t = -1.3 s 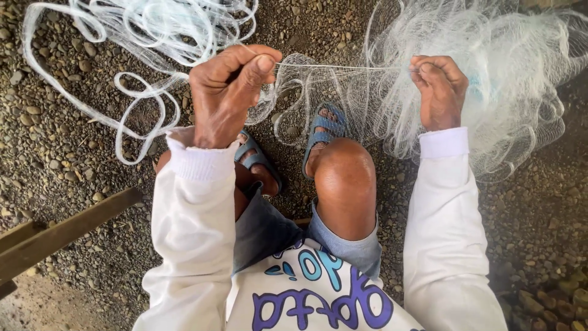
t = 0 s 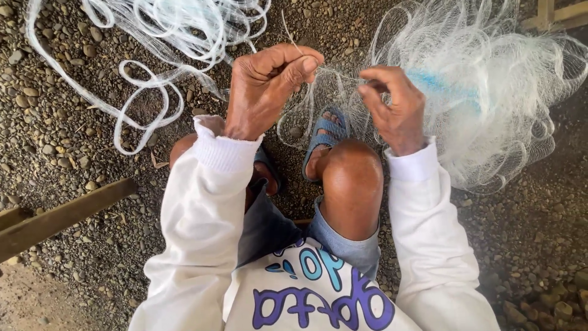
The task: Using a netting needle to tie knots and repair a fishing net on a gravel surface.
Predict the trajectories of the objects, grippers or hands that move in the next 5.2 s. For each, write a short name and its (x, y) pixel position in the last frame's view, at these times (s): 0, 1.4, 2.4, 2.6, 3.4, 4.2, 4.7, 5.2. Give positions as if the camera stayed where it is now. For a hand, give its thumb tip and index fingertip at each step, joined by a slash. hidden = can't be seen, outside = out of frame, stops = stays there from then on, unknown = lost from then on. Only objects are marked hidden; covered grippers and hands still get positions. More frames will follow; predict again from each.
thin needle-like nylon threading line: (299, 51) (327, 38) (295, 52) (297, 52) (302, 49) (317, 65) stops
left hand: (311, 63)/(321, 59) (267, 28)/(320, 43) (317, 66)/(331, 70) (319, 64)/(333, 71) (316, 60)/(332, 68) (313, 55)/(328, 65) stops
right hand: (361, 84)/(366, 73) (357, 79)/(354, 77) (353, 90)/(350, 75) (368, 78)/(364, 63) (339, 92)/(341, 78) (350, 91)/(341, 85) (352, 92)/(347, 82) (351, 93)/(350, 92)

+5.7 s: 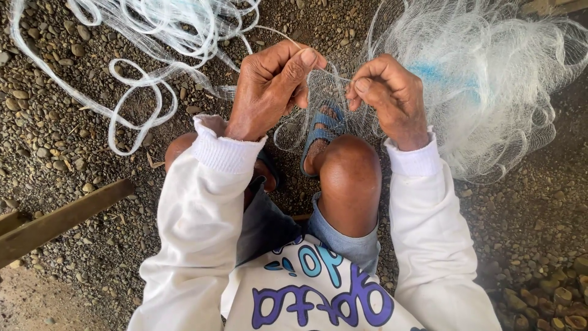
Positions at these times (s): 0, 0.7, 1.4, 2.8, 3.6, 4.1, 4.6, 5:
white mesh fishing net: (464, 87) (463, 87) (470, 94) (470, 105) (462, 114) (461, 113) (460, 109) (458, 107)
thin needle-like nylon threading line: (311, 57) (314, 55) (323, 78) (323, 86) (319, 62) (322, 55) (323, 57) (338, 50)
left hand: (311, 54)/(326, 66) (318, 58)/(329, 72) (337, 89)/(324, 109) (323, 102)/(326, 98) (284, 74)/(294, 82) (291, 75)/(300, 83) (298, 76)/(303, 88) (288, 75)/(310, 92)
right hand: (357, 81)/(354, 86) (378, 62)/(371, 65) (332, 86)/(314, 67) (314, 74)/(308, 68) (320, 82)/(316, 76) (320, 72)/(319, 70) (320, 74)/(321, 71) (335, 72)/(335, 64)

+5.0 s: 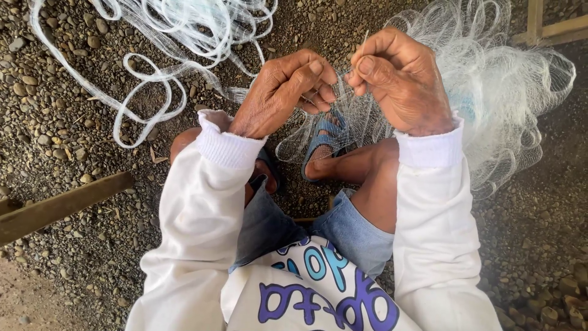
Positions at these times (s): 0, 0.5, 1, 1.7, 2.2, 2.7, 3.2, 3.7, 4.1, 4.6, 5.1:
white mesh fishing net: (470, 99) (472, 98) (468, 97) (466, 98) (460, 94) stops
thin needle-like nylon threading line: (363, 46) (396, 51) (384, 74) (372, 91) (345, 87) (338, 79) (331, 69) (332, 58) (333, 56) stops
left hand: (319, 63)/(334, 83) (306, 66)/(328, 84) (320, 88)/(329, 96) (318, 80)/(319, 89) (312, 56)/(316, 64) (312, 53)/(314, 61) (316, 58)/(317, 62) (326, 67)/(331, 58) (320, 66)/(329, 45) (323, 66)/(325, 50) (317, 62)/(325, 46)
right hand: (359, 65)/(359, 59) (389, 70)/(381, 72) (387, 82)/(375, 78) (382, 95)/(376, 90) (352, 87)/(350, 81) (346, 79)/(343, 80) (338, 71)/(340, 78) (336, 66)/(339, 63) (340, 64)/(340, 63) (339, 60)/(341, 62) (344, 65)/(342, 65)

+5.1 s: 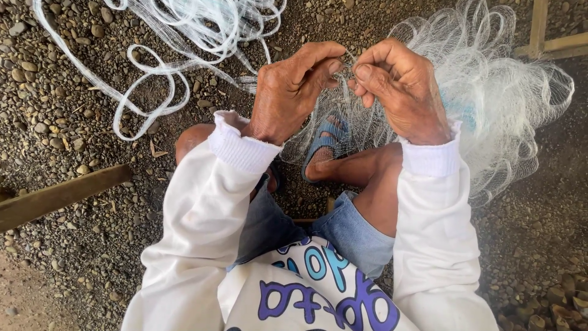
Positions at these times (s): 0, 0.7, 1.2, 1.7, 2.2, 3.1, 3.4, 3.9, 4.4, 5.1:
thin needle-like nylon threading line: (352, 59) (359, 60) (358, 62) (355, 70) (356, 66) (360, 66) (354, 79) (361, 74) (356, 77) (352, 84)
left hand: (333, 66)/(343, 50) (330, 64)/(348, 63) (342, 85)/(345, 91) (338, 80)/(342, 81) (338, 86)/(343, 88) (337, 75)/(341, 73) (334, 74)/(336, 75) (342, 83)/(346, 85) (343, 80)/(339, 83) (339, 71)/(341, 68)
right hand: (359, 70)/(357, 70) (366, 71)/(363, 70) (366, 71)/(363, 71) (362, 80)/(359, 79) (364, 75)/(360, 79) (367, 79)/(367, 75) (363, 91)/(362, 87) (370, 83)/(367, 84) (363, 86)/(363, 85) (358, 92)/(357, 92)

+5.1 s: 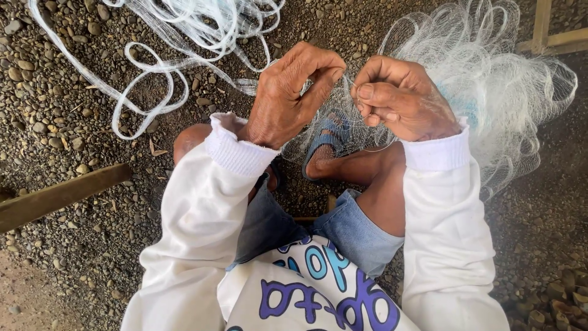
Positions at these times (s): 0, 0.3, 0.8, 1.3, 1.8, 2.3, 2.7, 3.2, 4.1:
white mesh fishing net: (472, 97) (473, 96) (474, 97) (480, 98) (490, 101) (489, 100) (497, 100) stops
thin needle-like nylon threading line: (352, 83) (351, 88) (354, 81) (350, 65) (367, 76) (376, 68) (388, 66) (392, 62) (396, 82)
left hand: (339, 70)/(341, 67) (340, 75)/(345, 70) (347, 84)/(352, 80) (334, 60)/(339, 56) (349, 64)/(355, 60) (368, 62)/(372, 60) (378, 57)/(382, 62) (382, 56)/(386, 59) (391, 74)/(390, 81)
right hand: (359, 91)/(357, 90) (361, 97)/(359, 96) (362, 91)/(359, 88) (367, 85)/(360, 60) (386, 93)/(384, 84) (401, 89)/(409, 79) (414, 88)/(410, 80) (399, 90)/(396, 88) (383, 104)/(377, 98)

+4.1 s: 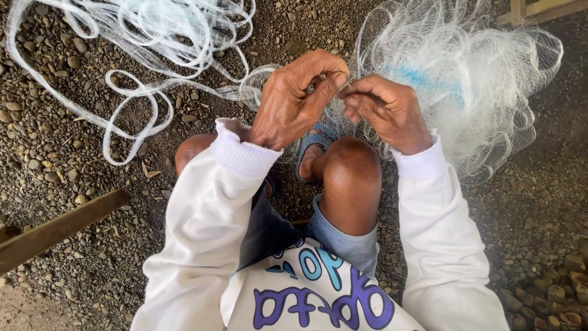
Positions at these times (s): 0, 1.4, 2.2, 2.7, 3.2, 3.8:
white mesh fishing net: (455, 87) (456, 89) (447, 90) (451, 94) (452, 96) (466, 104)
thin needle-like nylon threading line: (349, 81) (337, 59) (343, 85) (345, 83) (347, 88) (339, 80)
left hand: (341, 74)/(344, 81) (328, 63)/(332, 68) (336, 76)/(341, 79) (335, 75)/(339, 84) (341, 84)/(344, 85) (317, 81)/(333, 91)
right hand: (348, 102)/(343, 96) (382, 117)/(379, 109) (331, 117)/(323, 107) (346, 104)/(339, 94) (331, 108)/(342, 111) (357, 87)/(351, 85)

